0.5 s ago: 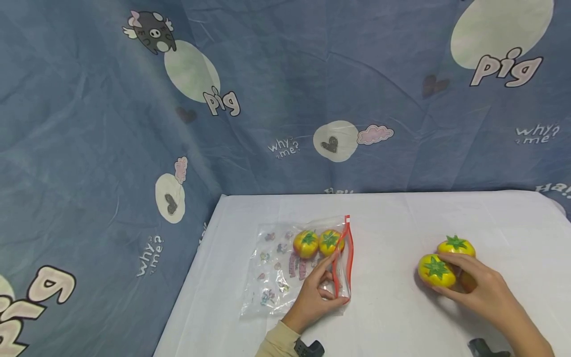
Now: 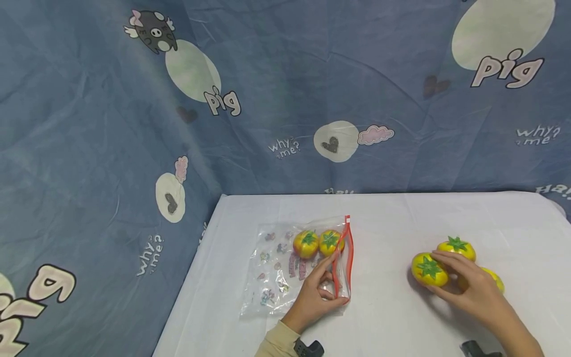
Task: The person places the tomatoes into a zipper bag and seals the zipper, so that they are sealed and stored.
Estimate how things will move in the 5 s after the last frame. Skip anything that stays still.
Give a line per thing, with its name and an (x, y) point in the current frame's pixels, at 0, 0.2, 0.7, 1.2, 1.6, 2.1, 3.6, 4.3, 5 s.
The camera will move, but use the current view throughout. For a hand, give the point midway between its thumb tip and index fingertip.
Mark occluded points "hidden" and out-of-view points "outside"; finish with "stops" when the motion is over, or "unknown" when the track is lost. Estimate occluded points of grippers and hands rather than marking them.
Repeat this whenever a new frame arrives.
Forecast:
yellow-red tomato: (429, 270) (423, 270) (412, 268) (398, 263) (390, 261) (378, 257) (360, 252) (352, 252) (352, 247)
right hand: (419, 270) (413, 270) (402, 268) (388, 263) (382, 260) (368, 257) (350, 252) (341, 251) (341, 246)

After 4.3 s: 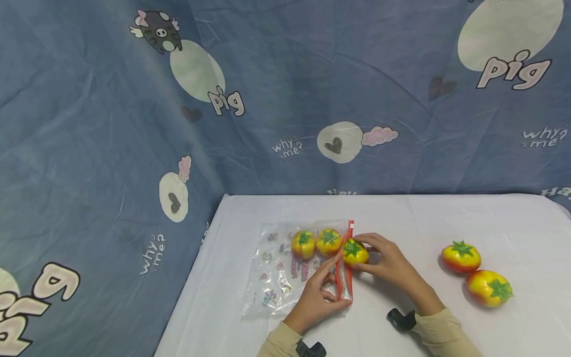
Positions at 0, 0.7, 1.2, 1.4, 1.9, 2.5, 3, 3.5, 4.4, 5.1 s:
yellow-red tomato: (355, 253) (355, 248) (353, 249) (348, 249) (345, 249) (338, 246) (330, 248) (328, 249) (326, 251) (323, 252)
yellow-red tomato: (303, 244) (300, 244) (299, 244) (297, 244) (295, 244) (290, 244) (285, 244) (282, 245) stops
yellow-red tomato: (329, 241) (326, 240) (324, 239) (323, 239) (321, 238) (316, 235) (310, 234) (308, 234) stops
right hand: (344, 252) (344, 248) (346, 247) (343, 249) (345, 249) (339, 249) (335, 252) (334, 252) (331, 256) (330, 258)

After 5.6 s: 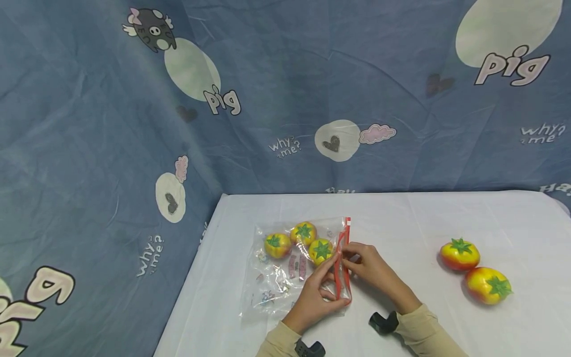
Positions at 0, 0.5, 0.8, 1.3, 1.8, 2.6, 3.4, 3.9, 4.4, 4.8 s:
yellow-red tomato: (459, 255) (459, 255) (459, 255) (459, 255) (459, 255) (459, 255) (457, 254) (452, 252) (441, 248) (435, 246)
right hand: (330, 255) (341, 248) (349, 245) (365, 245) (393, 241) (433, 238) (445, 248) (441, 249) (431, 246) (424, 245)

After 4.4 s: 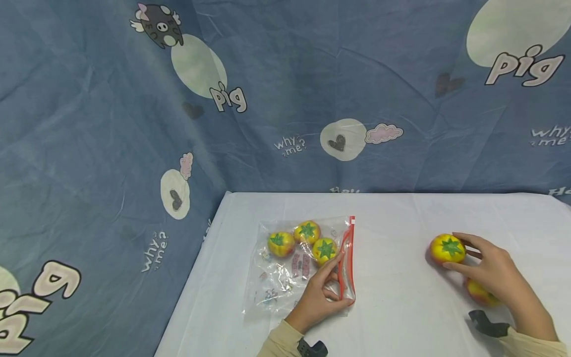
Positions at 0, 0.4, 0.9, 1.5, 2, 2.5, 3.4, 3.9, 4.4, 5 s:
yellow-red tomato: (447, 250) (441, 248) (429, 246) (407, 252) (393, 252) (379, 251) (357, 249) (353, 248) (351, 249) (347, 247)
right hand: (436, 248) (429, 246) (420, 246) (397, 251) (384, 253) (370, 251) (348, 249) (343, 249) stops

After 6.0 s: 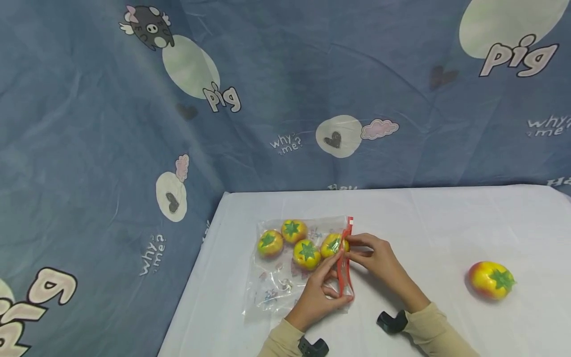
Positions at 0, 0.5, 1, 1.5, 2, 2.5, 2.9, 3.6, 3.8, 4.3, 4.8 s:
yellow-red tomato: (335, 247) (333, 247) (329, 250) (324, 252) stops
right hand: (336, 247) (337, 248) (336, 250) (334, 253) (332, 254) (332, 254) (337, 252) (351, 245) (357, 243) (372, 241) (390, 241)

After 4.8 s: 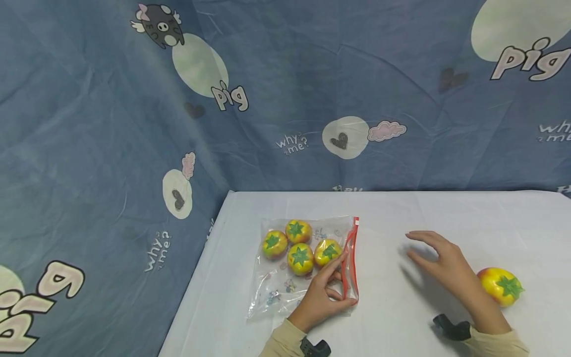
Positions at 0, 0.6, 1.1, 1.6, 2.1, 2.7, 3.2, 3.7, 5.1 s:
yellow-red tomato: (499, 287) (499, 287) (499, 287) (499, 287) (499, 287) (497, 286) (490, 280) (483, 275) (436, 266)
right hand: (396, 244) (424, 252) (438, 257) (453, 263) (465, 272) (473, 280) (474, 277) (468, 271) (425, 265)

